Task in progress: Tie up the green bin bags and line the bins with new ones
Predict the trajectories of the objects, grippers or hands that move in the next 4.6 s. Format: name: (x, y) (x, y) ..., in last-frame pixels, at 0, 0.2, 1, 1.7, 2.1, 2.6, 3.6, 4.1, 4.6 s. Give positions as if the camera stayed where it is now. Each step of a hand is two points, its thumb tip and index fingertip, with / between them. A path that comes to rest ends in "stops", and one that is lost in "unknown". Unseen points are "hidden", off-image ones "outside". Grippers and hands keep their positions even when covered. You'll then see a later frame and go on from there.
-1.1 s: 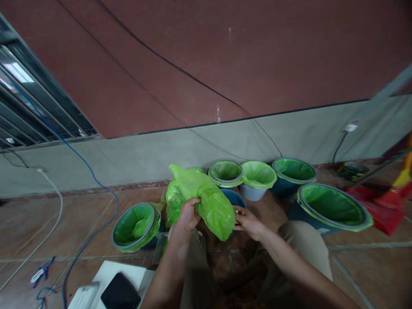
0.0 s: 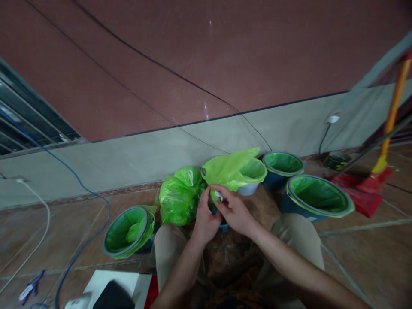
empty green bin bag: (229, 171) (243, 181) (233, 190) (242, 163) (229, 183) (262, 191) (222, 184) (215, 199) (225, 185)
left hand: (220, 207)/(211, 186) (216, 204)/(208, 184) (188, 198)/(188, 190) (182, 182)/(180, 171) (183, 181)/(182, 179) (213, 183)/(230, 190) (190, 174)/(189, 170) (173, 188)/(172, 180) (179, 192)/(179, 178)
right hand: (218, 202)/(210, 186) (214, 206)/(202, 188) (266, 181)/(267, 178) (309, 187)/(301, 179) (274, 221)/(263, 213) (238, 238)/(225, 222) unknown

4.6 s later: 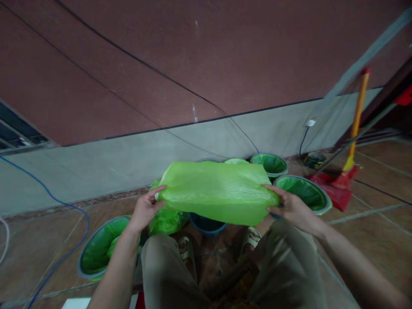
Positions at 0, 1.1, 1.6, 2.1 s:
empty green bin bag: (216, 192) (206, 217) (187, 219) (206, 213)
left hand: (166, 202)/(166, 187) (151, 196)/(151, 203) (166, 195)/(166, 199) (205, 197)/(203, 199)
right hand: (266, 208)/(261, 187) (254, 193)/(252, 199) (214, 208)/(215, 209) (209, 202)/(211, 206)

